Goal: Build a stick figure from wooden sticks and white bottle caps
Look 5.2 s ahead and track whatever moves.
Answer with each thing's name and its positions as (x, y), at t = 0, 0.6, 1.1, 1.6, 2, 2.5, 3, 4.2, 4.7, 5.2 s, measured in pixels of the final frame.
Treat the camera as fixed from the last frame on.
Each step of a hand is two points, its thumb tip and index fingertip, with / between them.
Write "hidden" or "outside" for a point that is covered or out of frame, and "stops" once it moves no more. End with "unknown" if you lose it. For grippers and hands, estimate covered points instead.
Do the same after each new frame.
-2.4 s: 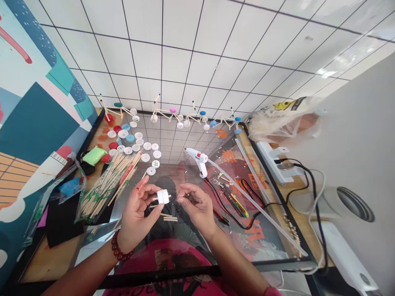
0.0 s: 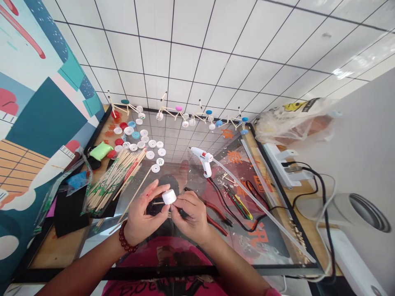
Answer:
white bottle-cap wheel with stick axle: (169, 197) (170, 198) (170, 198) (170, 198) (178, 196) (173, 194) (174, 193) (173, 202) (174, 204) (174, 205)
left hand: (165, 205)/(158, 180) (166, 205)/(160, 182) (166, 204)/(160, 183) (166, 205)/(161, 183) (165, 203)/(158, 180) (163, 196)/(155, 177) (167, 199)/(157, 178) (165, 207)/(161, 182) (168, 209)/(159, 180) (168, 209)/(159, 181)
right hand: (173, 205)/(169, 208) (174, 206)/(171, 210) (174, 207)/(171, 210) (174, 207)/(171, 211) (187, 197)/(183, 199) (177, 203)/(177, 188) (175, 201)/(179, 186) (176, 211)/(171, 194) (171, 217)/(171, 195) (172, 219)/(172, 196)

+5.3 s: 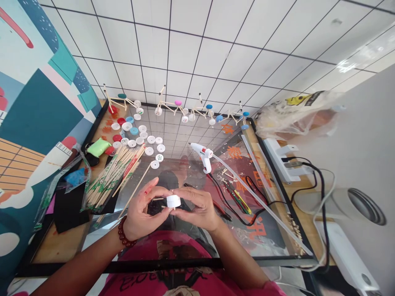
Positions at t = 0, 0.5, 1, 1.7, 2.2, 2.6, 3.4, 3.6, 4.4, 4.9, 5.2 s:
white bottle-cap wheel with stick axle: (173, 201) (172, 196) (174, 185) (171, 187) (170, 188) (170, 188) (170, 188) (169, 190) stops
left hand: (168, 205)/(157, 178) (164, 197)/(161, 172) (163, 190)/(157, 171) (156, 183)/(150, 164) (157, 184)/(152, 164) (166, 191)/(155, 164) (168, 199)/(158, 170) (170, 202)/(158, 171) (169, 199)/(154, 167) (168, 199)/(153, 166) (170, 199)/(157, 172)
right hand: (171, 215)/(172, 192) (181, 200)/(174, 183) (182, 187)/(178, 186) (181, 187)/(176, 186) (186, 183)/(180, 182) (184, 187)/(177, 183) (173, 196)/(171, 185) (172, 199)/(170, 187) (176, 200)/(172, 189) (174, 199)/(173, 187) (173, 199)/(174, 200)

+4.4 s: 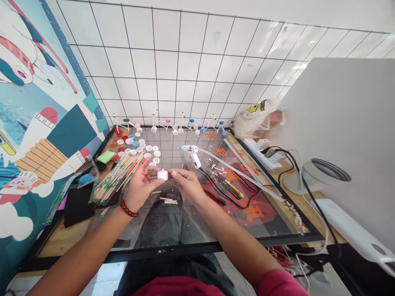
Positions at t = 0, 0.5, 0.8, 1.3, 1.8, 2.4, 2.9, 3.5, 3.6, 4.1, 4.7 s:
left hand: (164, 179)/(152, 158) (164, 179)/(151, 157) (166, 181)/(153, 159) (154, 170)/(152, 162) (157, 175)/(152, 162) (161, 180)/(150, 156) (163, 182)/(144, 151) (165, 182)/(151, 157) stops
right hand: (169, 174)/(166, 173) (168, 175)/(167, 172) (168, 178)/(168, 181) (184, 186)/(185, 203) outside (156, 177)/(167, 179) (167, 177)/(169, 175) (169, 184)/(162, 174) (169, 183)/(162, 175) (168, 184)/(160, 176) (165, 184)/(164, 172)

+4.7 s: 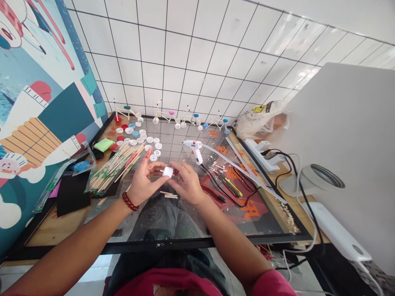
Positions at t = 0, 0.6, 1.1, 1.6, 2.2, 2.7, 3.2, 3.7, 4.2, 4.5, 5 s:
left hand: (168, 176)/(153, 148) (170, 179)/(156, 152) (171, 181)/(161, 155) (170, 179)/(163, 157) (169, 174)/(165, 159) (168, 175)/(162, 157) (169, 177)/(161, 155) (167, 172)/(163, 159) (169, 173)/(163, 157) stops

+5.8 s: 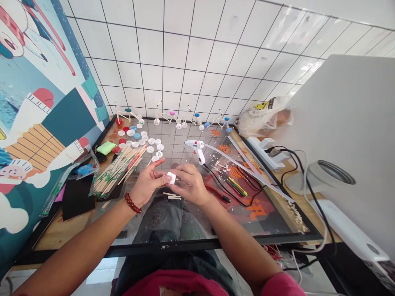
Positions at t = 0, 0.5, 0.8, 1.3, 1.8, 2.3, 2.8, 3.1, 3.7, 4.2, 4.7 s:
white bottle-cap wheel with stick axle: (171, 178) (171, 175) (168, 174) (170, 175) (170, 173) (171, 172) (165, 169) (169, 171) (169, 172) (167, 173) (171, 175)
left hand: (173, 176)/(166, 161) (175, 183)/(164, 156) (171, 181)/(160, 154) (168, 178)/(165, 159) (163, 167)/(161, 155) (169, 180)/(164, 155) (166, 174)/(159, 153) (167, 175)/(161, 155) (167, 176)/(163, 157) (169, 177)/(159, 154) (165, 174)/(155, 150)
right hand: (168, 183)/(167, 174) (168, 181)/(172, 172) (171, 179)/(170, 169) (173, 177)/(172, 173) (168, 180)/(169, 167) (168, 178)/(171, 174) (171, 175)/(174, 175) (173, 176)/(171, 168) (174, 177)/(171, 170) (172, 179)/(171, 166) (170, 181)/(169, 172)

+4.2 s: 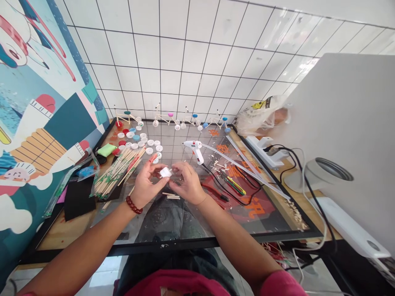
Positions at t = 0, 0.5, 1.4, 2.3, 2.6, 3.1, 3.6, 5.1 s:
white bottle-cap wheel with stick axle: (165, 173) (169, 175) (168, 181) (163, 173) stops
red-handled pliers: (215, 193) (215, 193) (194, 184) (192, 188) (188, 195) (188, 190) (187, 191) (191, 201)
left hand: (167, 177)/(158, 155) (164, 174)/(154, 151) (151, 168)/(149, 149) (162, 176)/(158, 156) (154, 173)/(153, 153) (148, 171)/(149, 149) (155, 174)/(154, 151) (162, 181)/(157, 152)
right hand: (170, 179)/(169, 166) (169, 181)/(167, 172) (186, 184)/(189, 186) (189, 188)/(182, 183) (188, 185)/(182, 185) (188, 178)/(180, 178) (186, 182)/(178, 181) (181, 185)/(176, 187)

